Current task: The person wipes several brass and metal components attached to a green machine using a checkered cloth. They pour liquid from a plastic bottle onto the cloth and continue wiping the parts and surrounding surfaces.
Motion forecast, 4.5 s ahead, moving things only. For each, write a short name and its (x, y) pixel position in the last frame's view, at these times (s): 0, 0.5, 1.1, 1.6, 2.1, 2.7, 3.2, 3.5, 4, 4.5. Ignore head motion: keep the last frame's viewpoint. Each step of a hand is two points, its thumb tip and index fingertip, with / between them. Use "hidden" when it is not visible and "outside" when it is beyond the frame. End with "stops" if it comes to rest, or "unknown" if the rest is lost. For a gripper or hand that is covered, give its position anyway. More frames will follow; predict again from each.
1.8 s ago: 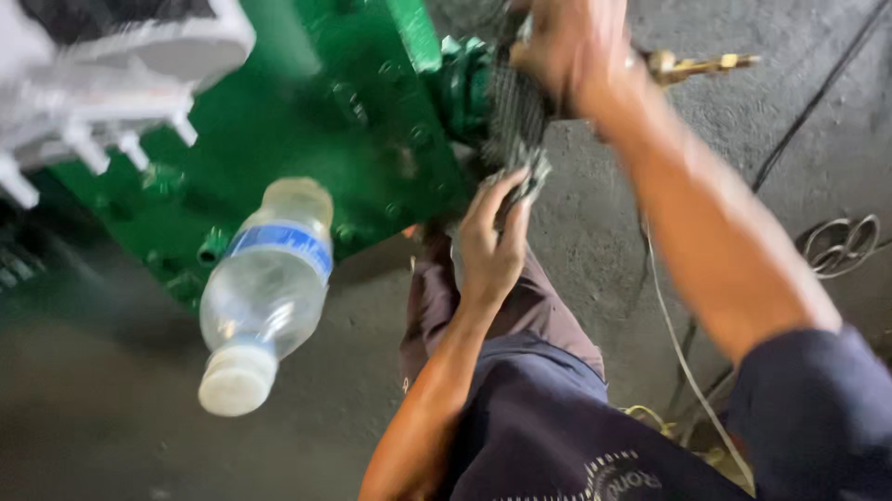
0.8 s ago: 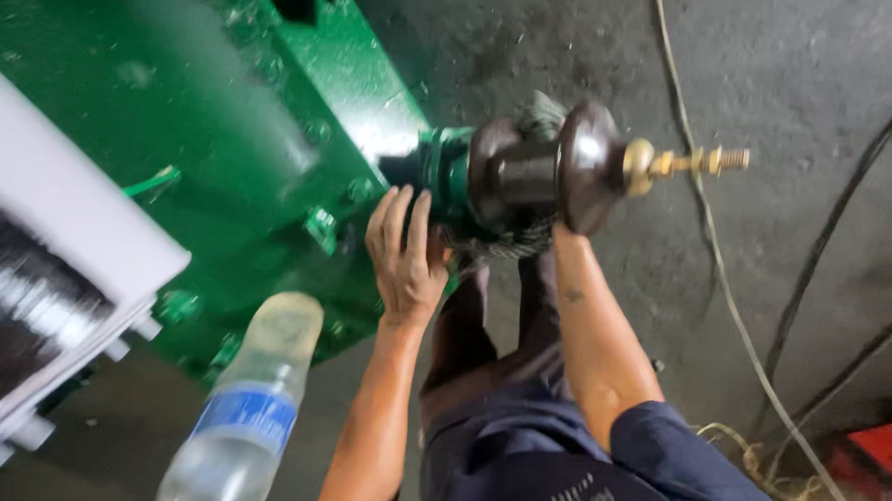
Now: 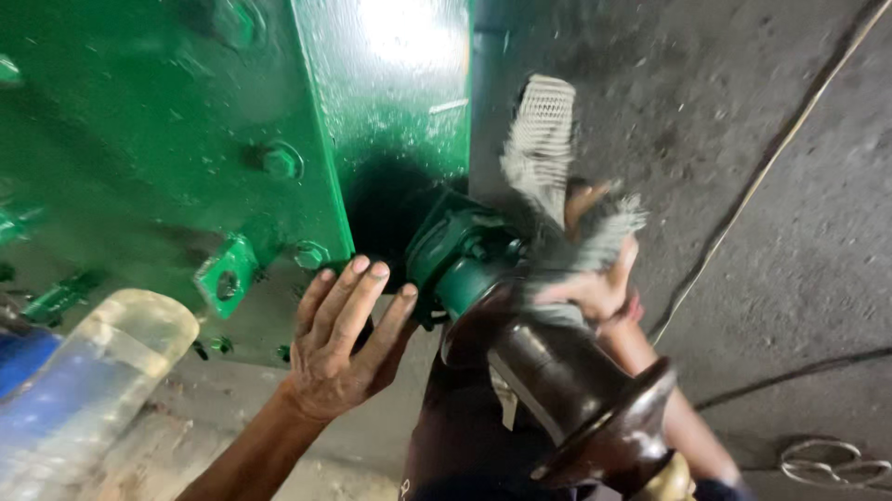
checkered cloth: (564, 209) (557, 222) (475, 249) (488, 407) (699, 349) (569, 285) (574, 273) (546, 305) (563, 279) (486, 350)
left hand: (400, 306)/(413, 287) (403, 306)/(417, 284) (401, 299)/(405, 276) (414, 283)/(423, 252) (458, 297)/(467, 244) (463, 276)/(474, 240) (458, 278)/(468, 242) (448, 271)/(456, 242) (445, 286)/(457, 249) (418, 272)/(426, 246)
right hand: (536, 312)/(565, 225) (601, 266)/(601, 151) (525, 291)/(557, 199) (573, 471)/(543, 366) (596, 305)/(659, 219) (615, 280)/(653, 169) (595, 283)/(649, 179) (576, 278)/(643, 191) (577, 265)/(623, 196) (530, 385)/(550, 365)

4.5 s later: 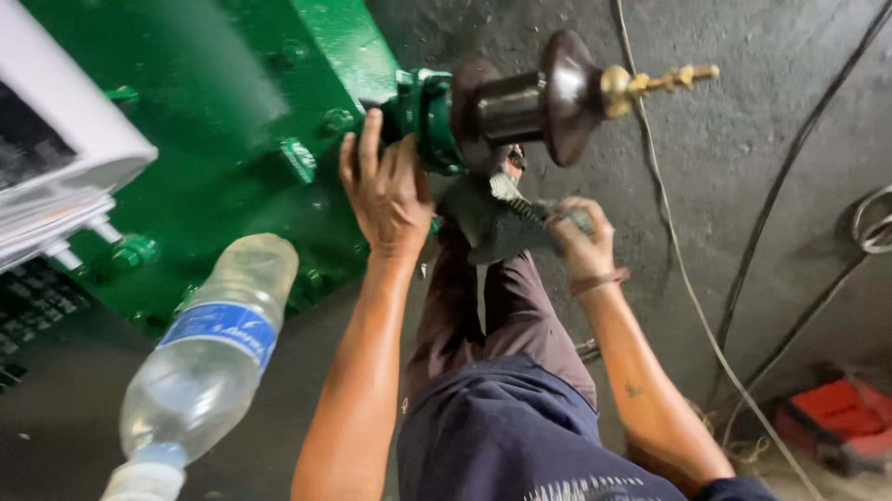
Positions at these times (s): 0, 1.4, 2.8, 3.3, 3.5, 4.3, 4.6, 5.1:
checkered cloth: (509, 220) (513, 220) (540, 50) (557, 176) (533, 157) (497, 143) (467, 123) (497, 152)
left hand: (416, 156)/(410, 138) (468, 200)/(458, 183) (413, 180)/(401, 154) (417, 177)/(407, 151) (429, 172)/(416, 143) (522, 202)/(528, 149) (528, 153)/(517, 84) (532, 203)/(547, 155)
right hand: (554, 214)/(559, 197) (567, 117)/(567, 110) (537, 93)/(528, 48) (558, 158)/(574, 142) (450, 120)/(504, 88) outside outside/(536, 11) outside

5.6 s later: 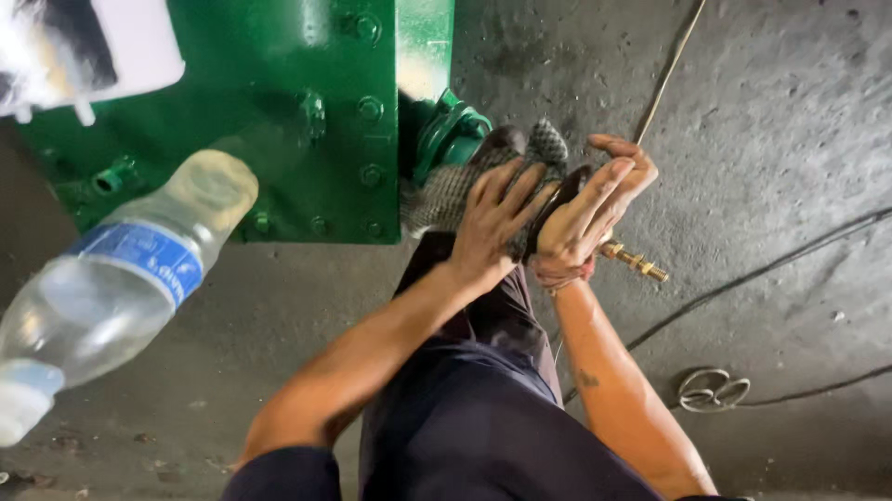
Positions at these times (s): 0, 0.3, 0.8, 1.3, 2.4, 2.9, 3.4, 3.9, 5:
checkered cloth: (474, 188) (471, 164) (461, 183) (467, 163) (445, 222) (489, 262) (553, 174) (499, 286) (460, 323)
left hand: (535, 228)/(566, 165) (552, 233)/(580, 183) (541, 234)/(576, 181) (543, 251)/(579, 202) (568, 181)/(582, 146) (502, 276)/(504, 253) (460, 214)/(519, 188) (494, 286)/(481, 267) (465, 298)/(472, 298)
right hand: (626, 166)/(608, 147) (626, 179)/(608, 159) (623, 183)/(601, 162) (628, 181)/(613, 152) (608, 169)/(597, 151) (638, 152)/(616, 126) (804, 193)/(800, 196) (692, 203)/(703, 192) (583, 241)/(583, 229)

